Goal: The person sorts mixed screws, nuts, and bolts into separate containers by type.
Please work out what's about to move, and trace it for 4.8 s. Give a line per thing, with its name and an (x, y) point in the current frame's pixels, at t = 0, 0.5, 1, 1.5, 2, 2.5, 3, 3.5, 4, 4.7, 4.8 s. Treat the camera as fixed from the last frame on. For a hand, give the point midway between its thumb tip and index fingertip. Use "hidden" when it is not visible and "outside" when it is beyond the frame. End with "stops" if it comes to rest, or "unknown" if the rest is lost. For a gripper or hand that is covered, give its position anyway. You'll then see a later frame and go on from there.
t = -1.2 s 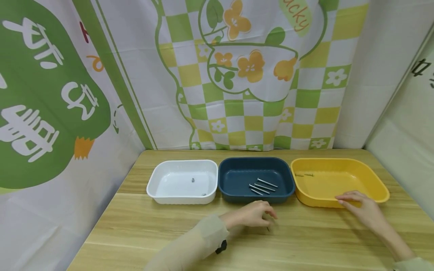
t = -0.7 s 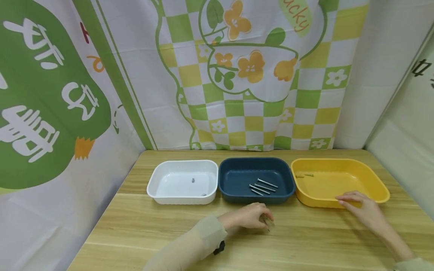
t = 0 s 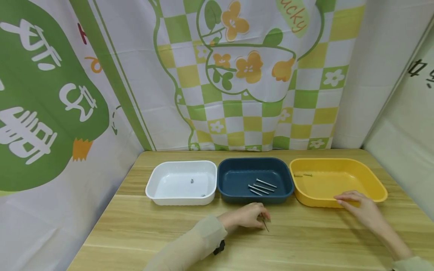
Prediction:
thin metal screw: (266, 226) (266, 227) (268, 228) (269, 228) (274, 225) (282, 222) (293, 219) (301, 212) (306, 207) (311, 198) (312, 198)
left hand: (269, 222) (268, 224) (267, 225) (270, 224) (274, 221) (282, 218) (293, 217) (301, 210) (305, 204) (310, 197) (311, 197)

